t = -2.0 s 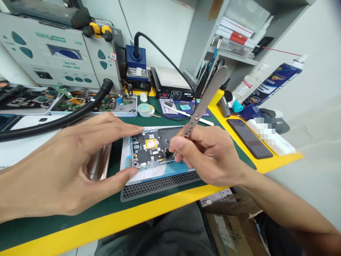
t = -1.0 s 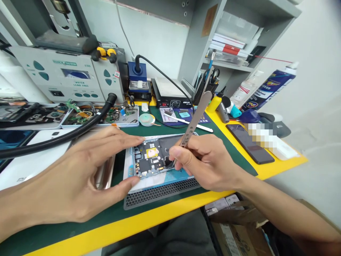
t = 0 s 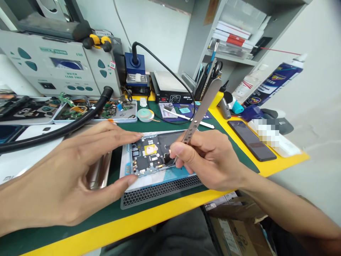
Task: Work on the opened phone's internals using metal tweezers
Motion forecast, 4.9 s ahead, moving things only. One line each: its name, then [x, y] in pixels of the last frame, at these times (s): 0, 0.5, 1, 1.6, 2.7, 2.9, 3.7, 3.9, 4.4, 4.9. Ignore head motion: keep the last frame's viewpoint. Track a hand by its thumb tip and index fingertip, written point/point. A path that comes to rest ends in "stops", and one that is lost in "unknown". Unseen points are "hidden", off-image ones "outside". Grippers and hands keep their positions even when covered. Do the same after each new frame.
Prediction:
metal tweezers: [196, 122] [194, 123] [198, 122] [196, 122] [197, 123] [197, 124] [198, 124] [198, 123] [198, 124] [190, 128]

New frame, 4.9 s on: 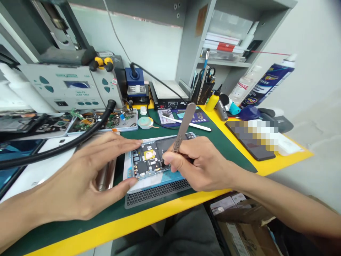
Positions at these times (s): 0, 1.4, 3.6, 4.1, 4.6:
metal tweezers: [181, 134] [200, 118] hidden hidden [224, 138]
opened phone with light blue frame: [160, 155] [170, 155] [155, 126] [154, 131] [155, 128]
left hand: [132, 176]/[143, 146] [168, 166]/[169, 133] [119, 108]/[156, 111] [115, 115]/[144, 114] [125, 109]/[159, 108]
right hand: [164, 159]/[174, 172] [186, 117]/[182, 137] unknown

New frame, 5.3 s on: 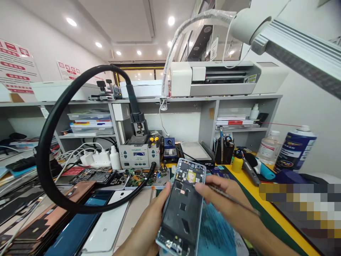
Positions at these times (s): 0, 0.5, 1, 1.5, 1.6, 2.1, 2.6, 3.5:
metal tweezers: [230, 198] [242, 197] [243, 202] [243, 202] [243, 202] [242, 200] stops
opened phone with light blue frame: [183, 205] [187, 210] [190, 212] [190, 211] [190, 211] [189, 211] [188, 210] [187, 209]
left hand: [174, 181]/[188, 186] [177, 186]/[202, 202] [173, 192]/[181, 196] [172, 193]/[180, 196] [172, 192]/[180, 198] [176, 188]/[189, 194] [178, 188]/[193, 193] [174, 192]/[186, 202]
right hand: [194, 182]/[197, 194] [201, 183]/[205, 185] [204, 188]/[206, 184] [205, 185]/[204, 182] [204, 185]/[204, 182] [204, 186]/[206, 185] [205, 187]/[207, 183] [202, 187]/[204, 193]

